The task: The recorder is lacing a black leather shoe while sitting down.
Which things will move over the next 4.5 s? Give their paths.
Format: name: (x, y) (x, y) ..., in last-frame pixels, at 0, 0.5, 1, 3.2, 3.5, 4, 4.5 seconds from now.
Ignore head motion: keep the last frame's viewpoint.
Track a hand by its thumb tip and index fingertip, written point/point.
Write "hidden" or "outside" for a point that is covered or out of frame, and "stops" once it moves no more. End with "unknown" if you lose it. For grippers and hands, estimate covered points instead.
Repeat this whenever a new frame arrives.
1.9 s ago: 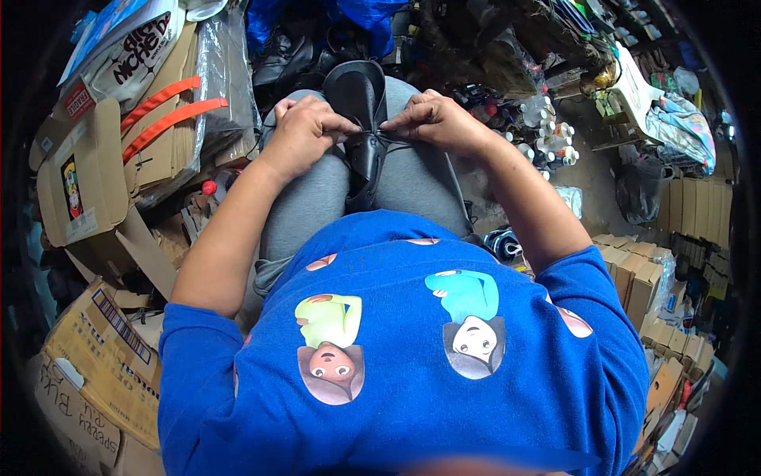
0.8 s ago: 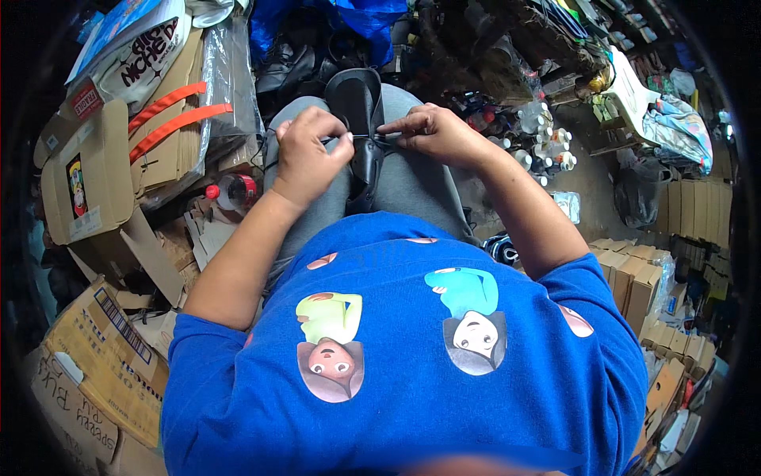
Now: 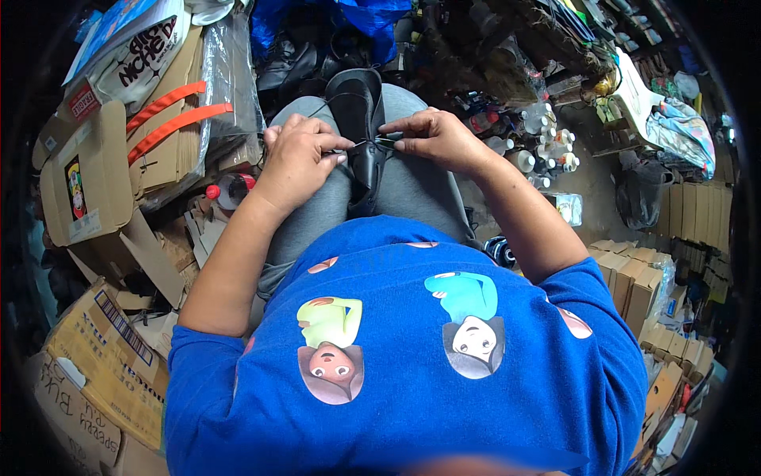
black shoelace: (372, 139) (371, 139) (374, 139) (370, 133) (376, 137) (377, 139) (390, 143)
left hand: (337, 158)/(346, 147) (356, 150)/(355, 138) (338, 145)/(334, 139) unknown
right hand: (397, 149)/(384, 132) (386, 144)/(381, 135) (399, 138)/(402, 132) (567, 178)/(568, 165) (437, 150)/(439, 135) (483, 130)/(492, 137) (560, 157)/(557, 159)

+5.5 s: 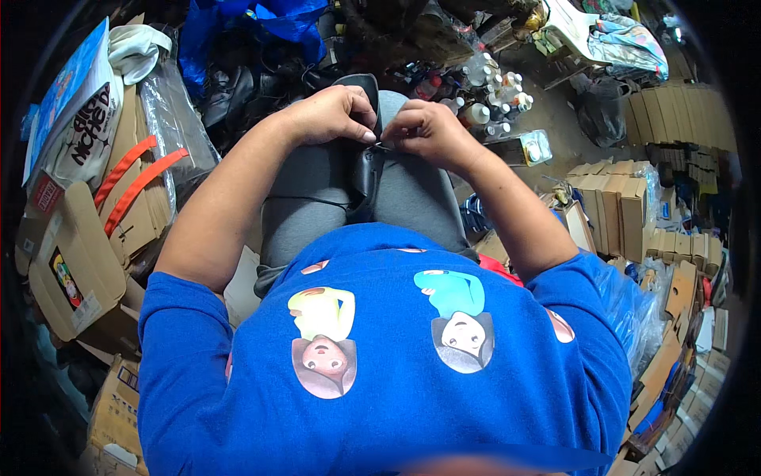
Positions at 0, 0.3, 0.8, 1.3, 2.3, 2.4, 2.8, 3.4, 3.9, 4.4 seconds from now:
black leather shoe: (365, 152) (368, 147) (361, 143) (365, 135) (368, 137) (361, 132) (364, 134) (366, 141) (368, 136) (372, 135)
black shoelace: (377, 145) (380, 143) (370, 139) (382, 139) (378, 138) (373, 134) (375, 137) (394, 139) (386, 137) (387, 134)
left hand: (370, 143)/(369, 131) (371, 143)/(380, 133) (358, 138)/(372, 125) (350, 148)/(355, 110) (236, 91)/(243, 122) (231, 100)/(231, 134) (270, 99)/(267, 91) (380, 115)/(369, 80) (371, 114)/(372, 101) (371, 120)/(386, 106)
right hand: (396, 146)/(387, 138) (401, 150)/(389, 143) (395, 144)/(390, 141) (398, 125)/(394, 127) (452, 87)/(454, 111) (457, 94)/(460, 119) (475, 132)/(472, 116) (431, 154)/(438, 148) (409, 132)/(398, 126) (412, 134)/(398, 127)

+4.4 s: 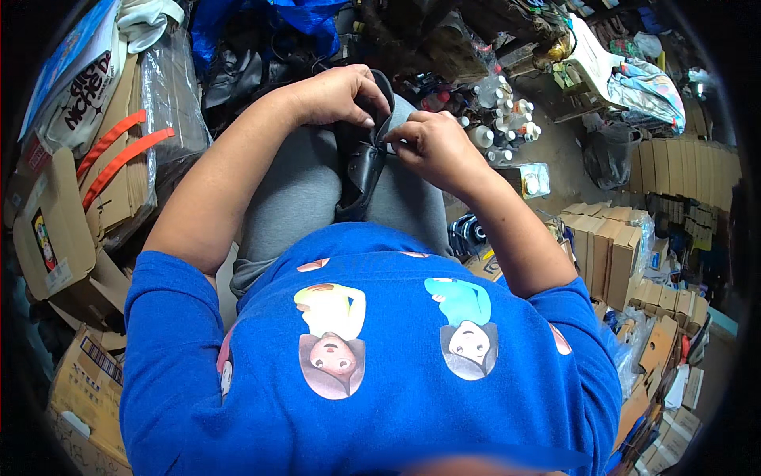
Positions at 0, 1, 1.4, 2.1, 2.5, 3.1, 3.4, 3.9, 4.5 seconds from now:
left hand: (366, 127)/(385, 115) (318, 147)/(334, 138) (329, 144)/(347, 135) (341, 141)/(352, 136) (330, 159)/(349, 146) (352, 152)/(354, 137) (356, 153)/(353, 146) (349, 145)/(347, 138) (344, 144)/(346, 141)
right hand: (406, 149)/(392, 139) (400, 163)/(381, 146) (408, 140)/(384, 135) (403, 147)/(378, 139) (400, 151)/(381, 141) (384, 144)/(380, 131) (381, 149)/(381, 140) (406, 156)/(410, 150) (393, 142)/(395, 139)

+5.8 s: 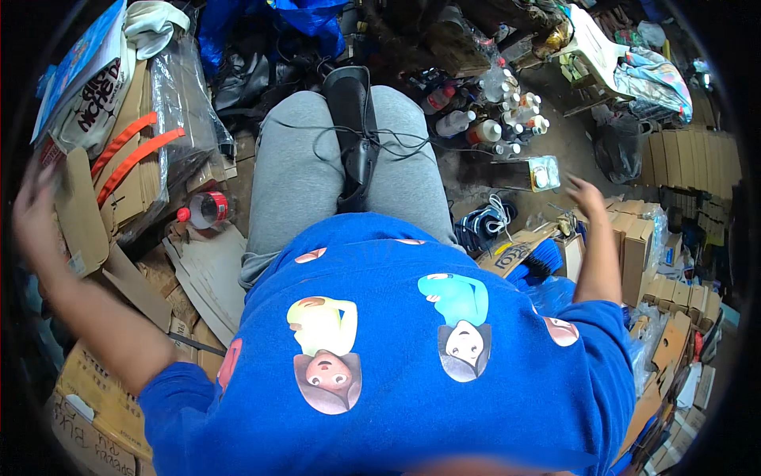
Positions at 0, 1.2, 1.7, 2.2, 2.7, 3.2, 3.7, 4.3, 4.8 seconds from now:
black leather shoe: (356, 134) (367, 142) (370, 144) (376, 144) (372, 143) (367, 140) stops
black shoelace: (366, 136) (384, 132) (384, 125) (377, 125) (370, 124) (368, 129) (366, 118) (363, 114) (363, 126)
right hand: (570, 198)/(573, 183) (422, 129)/(417, 119) (400, 135)/(391, 128) (404, 140)/(393, 136) (392, 139)/(390, 137) (401, 157)/(405, 139) (419, 110)/(417, 95) (481, 77)/(458, 74) (478, 112)/(470, 136)

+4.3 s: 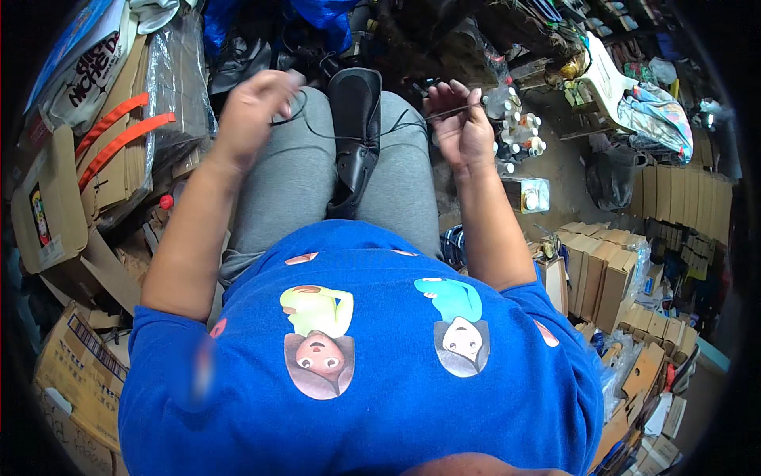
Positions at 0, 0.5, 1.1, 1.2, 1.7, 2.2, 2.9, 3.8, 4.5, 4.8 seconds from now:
black leather shoe: (356, 138) (353, 138) (366, 131) (374, 135) (370, 148) (372, 157) (368, 155) (368, 156) (372, 148) (376, 143)
black shoelace: (369, 139) (363, 148) (388, 179) (388, 179) (388, 179) (385, 168) (374, 170) (368, 161) (374, 175) (385, 163)
left hand: (301, 88)/(302, 94) (222, 79)/(221, 105) (367, 193)/(350, 147) (360, 193)/(352, 151) (347, 196)/(354, 166) (387, 142)/(398, 108) (373, 134)/(387, 124) (368, 144)/(393, 128) (358, 155)/(368, 105) (364, 197)/(347, 181)
right hand: (480, 90)/(457, 85) (472, 126)/(462, 149) (376, 111)/(391, 73) (385, 120)/(404, 96) (385, 132)/(404, 132) (395, 171)/(408, 170) (405, 163)/(398, 155) (406, 165)/(394, 152) (391, 150)/(404, 121) (389, 136)/(406, 127)

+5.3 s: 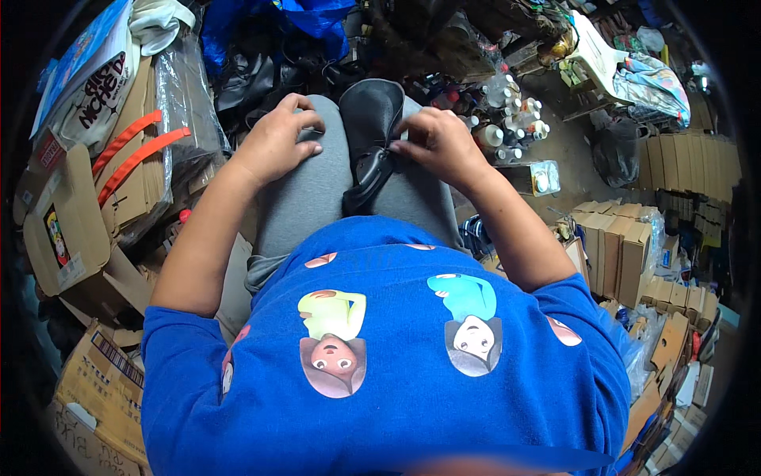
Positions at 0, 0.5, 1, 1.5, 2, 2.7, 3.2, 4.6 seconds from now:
black shoelace: (383, 150) (383, 146) (366, 134) (365, 132) (362, 138) (391, 150) (395, 144) (387, 141)
left hand: (316, 141)/(316, 120) (351, 148)/(353, 140) (319, 131)/(319, 125) (329, 134)/(327, 122) (236, 123)/(225, 119) (363, 174)/(356, 148) (382, 122)/(391, 105) (345, 112)/(371, 97)
right hand: (399, 143)/(402, 127) (408, 149)/(398, 139) (414, 148)/(395, 136) (374, 93)/(376, 79) (390, 126)/(411, 121) (422, 107)/(415, 103) (417, 149)/(407, 137) (405, 146)/(398, 136)

